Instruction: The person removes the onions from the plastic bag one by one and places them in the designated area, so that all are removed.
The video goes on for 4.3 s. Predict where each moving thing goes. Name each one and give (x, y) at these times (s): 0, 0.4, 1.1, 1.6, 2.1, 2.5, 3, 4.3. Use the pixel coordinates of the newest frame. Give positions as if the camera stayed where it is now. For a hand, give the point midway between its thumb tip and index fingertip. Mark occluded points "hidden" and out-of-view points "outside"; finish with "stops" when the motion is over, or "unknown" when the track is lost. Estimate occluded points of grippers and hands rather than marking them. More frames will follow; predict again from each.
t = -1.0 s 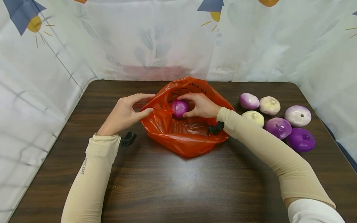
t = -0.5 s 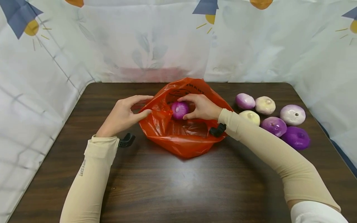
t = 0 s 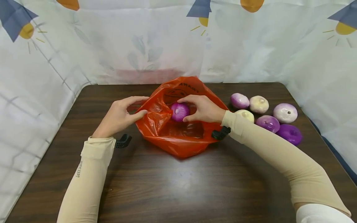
purple onion: (180, 112) (185, 112) (197, 115) (210, 117) (225, 120) (234, 123) (243, 130) (250, 137)
right hand: (175, 111) (182, 111) (194, 113) (208, 116) (224, 118) (234, 122) (243, 129) (249, 136)

